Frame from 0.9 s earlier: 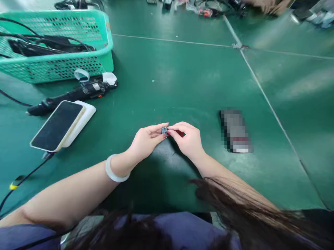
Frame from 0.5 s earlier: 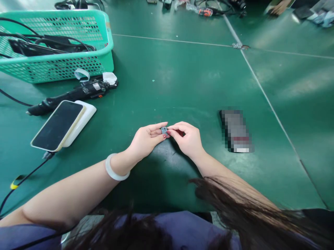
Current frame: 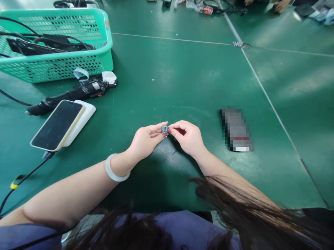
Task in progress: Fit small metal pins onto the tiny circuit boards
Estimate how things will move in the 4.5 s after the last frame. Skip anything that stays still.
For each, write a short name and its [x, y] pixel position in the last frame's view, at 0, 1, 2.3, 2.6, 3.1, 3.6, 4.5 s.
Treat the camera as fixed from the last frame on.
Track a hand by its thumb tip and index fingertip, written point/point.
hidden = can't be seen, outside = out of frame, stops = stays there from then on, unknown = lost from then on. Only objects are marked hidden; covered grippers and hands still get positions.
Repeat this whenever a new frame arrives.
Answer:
tiny grey-blue circuit board: [164, 130] [164, 130] [162, 129] [160, 125] [154, 119] [156, 120] [165, 131]
left hand: [168, 135]/[168, 123] [169, 133]/[168, 126] [167, 133]/[160, 126] [163, 126]/[157, 122] [155, 119]/[154, 115] [156, 120]/[156, 115] [167, 131]/[170, 128]
right hand: [169, 129]/[167, 130] [168, 131]/[167, 133] [169, 130]/[167, 132] [172, 128]/[166, 128] [163, 133]/[163, 135] [164, 134]/[163, 136] [170, 129]/[166, 135]

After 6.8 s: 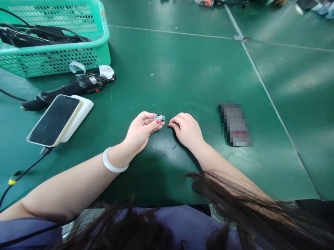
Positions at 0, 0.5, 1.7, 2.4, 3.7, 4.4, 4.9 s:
tiny grey-blue circuit board: [159, 119] [159, 119] [163, 123] [163, 125] [101, 139] [97, 140] [94, 141]
small metal pin: [166, 129] [166, 129] [172, 123] [167, 125] hidden hidden hidden
left hand: [162, 120]/[155, 117] [163, 120]/[156, 118] [167, 127]/[164, 116] [169, 129]/[166, 121] [112, 139]/[108, 136] unknown
right hand: [169, 124]/[169, 126] [173, 117]/[168, 119] [178, 120]/[176, 124] [171, 122]/[168, 126] stops

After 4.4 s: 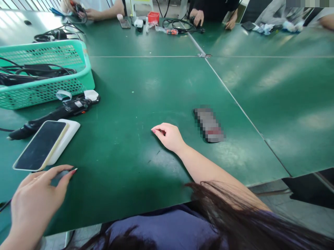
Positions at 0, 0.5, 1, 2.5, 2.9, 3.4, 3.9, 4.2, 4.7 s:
tiny grey-blue circuit board: [85, 158] [82, 160] [140, 134] [147, 134] [147, 134] [147, 135] [130, 124] [131, 126] [142, 130]
small metal pin: hidden hidden [144, 139] [151, 134] [151, 135] [148, 137] [144, 140] stops
small metal pin: hidden hidden [145, 137] [139, 129] stops
right hand: [154, 131]/[151, 132] [153, 131]/[151, 133] [158, 131]/[152, 129] [153, 132]/[150, 135] [152, 133]/[151, 136] [151, 134]/[150, 137] [146, 133]/[143, 126] [148, 135]/[145, 132] [152, 128]/[151, 129]

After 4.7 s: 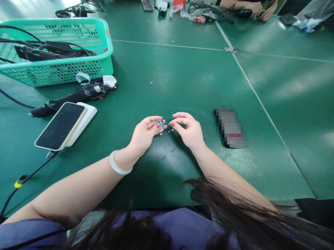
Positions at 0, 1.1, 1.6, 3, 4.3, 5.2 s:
tiny grey-blue circuit board: [160, 124] [157, 119] [158, 121] [162, 126] [165, 135] [158, 121]
left hand: [161, 124]/[162, 119] [155, 119]/[156, 118] [158, 121]/[157, 116] [161, 124]/[164, 120] [168, 131]/[169, 133] [160, 121]/[158, 116]
right hand: [171, 123]/[170, 124] [169, 126]/[168, 128] [162, 134]/[162, 134] [174, 126]/[171, 131] [171, 130]/[165, 136] [158, 134]/[159, 134]

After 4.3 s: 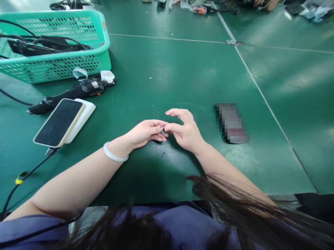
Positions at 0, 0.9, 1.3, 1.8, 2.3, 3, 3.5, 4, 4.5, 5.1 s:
tiny grey-blue circuit board: [164, 131] [157, 116] [159, 117] [161, 121] [161, 120] [162, 120] [162, 121] [164, 125] stops
left hand: [167, 126]/[169, 129] [159, 116]/[157, 112] [161, 119]/[162, 112] [166, 124]/[164, 117] [165, 123]/[163, 115] [165, 124]/[163, 116] [167, 125]/[164, 118] [168, 129]/[167, 123] stops
right hand: [170, 126]/[165, 132] [157, 130]/[158, 130] [171, 118]/[168, 119] [169, 119]/[166, 120] [169, 121]/[165, 121] [170, 125]/[169, 127] [176, 125]/[175, 126] [171, 123]/[170, 127] [174, 122]/[172, 126] [171, 124]/[169, 127]

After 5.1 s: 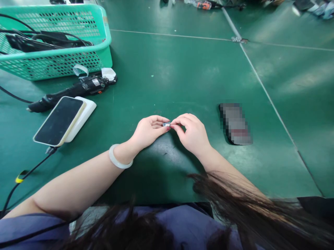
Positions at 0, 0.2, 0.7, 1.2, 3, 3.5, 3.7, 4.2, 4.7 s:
tiny grey-blue circuit board: [166, 125] [167, 125] [166, 127] [168, 125] hidden [116, 133] [154, 116] [157, 116] [165, 120]
small metal pin: hidden hidden hidden hidden hidden hidden [153, 130] [165, 127] [165, 127]
small metal pin: [171, 125] [172, 125] [169, 126] [172, 125] hidden hidden [160, 124] [166, 123] [171, 122]
right hand: [174, 124]/[171, 127] [175, 123]/[174, 126] [171, 125]/[169, 128] [172, 126]/[170, 125] [173, 122]/[170, 118] [171, 124]/[167, 120] [175, 124]/[170, 120] [172, 121]/[168, 120] [176, 121]/[171, 121]

